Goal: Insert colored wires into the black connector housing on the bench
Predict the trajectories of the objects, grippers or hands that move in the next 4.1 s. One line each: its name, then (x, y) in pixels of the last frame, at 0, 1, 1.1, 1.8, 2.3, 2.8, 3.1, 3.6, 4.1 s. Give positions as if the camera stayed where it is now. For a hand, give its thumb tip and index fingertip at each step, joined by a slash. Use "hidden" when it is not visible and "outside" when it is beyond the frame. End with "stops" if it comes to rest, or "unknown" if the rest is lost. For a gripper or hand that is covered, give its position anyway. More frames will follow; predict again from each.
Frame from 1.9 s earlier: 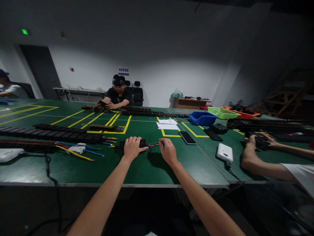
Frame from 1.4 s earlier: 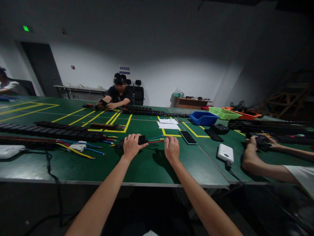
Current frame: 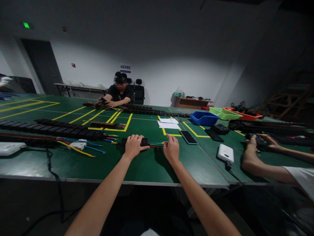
right hand: (167, 142)/(166, 134) (165, 145)/(161, 145) (164, 145)/(161, 145) (164, 144)/(161, 146) (165, 145)/(162, 145) (165, 143)/(163, 144) stops

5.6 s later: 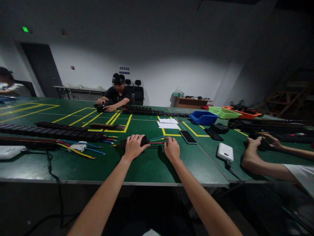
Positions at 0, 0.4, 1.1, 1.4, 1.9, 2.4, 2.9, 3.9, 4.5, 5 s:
right hand: (167, 142)/(166, 139) (167, 140)/(165, 138) (167, 139)/(166, 140) (168, 139)/(167, 144) (168, 140)/(167, 145) (168, 140)/(167, 144) (167, 139)/(166, 144) (168, 141)/(167, 145) (168, 140)/(167, 144) (167, 138)/(166, 142)

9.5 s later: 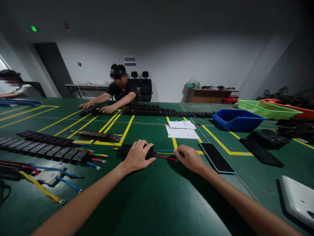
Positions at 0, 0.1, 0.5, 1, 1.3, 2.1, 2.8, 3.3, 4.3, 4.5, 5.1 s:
left hand: (155, 159)/(153, 145) (153, 157)/(152, 145) (154, 156)/(151, 144) (154, 154)/(152, 144) stops
right hand: (174, 151)/(179, 157) (172, 151)/(177, 157) (172, 152)/(176, 158) (172, 151)/(176, 157) (176, 147)/(178, 151) (177, 152)/(172, 148) (177, 152)/(173, 150) (176, 153)/(173, 155) stops

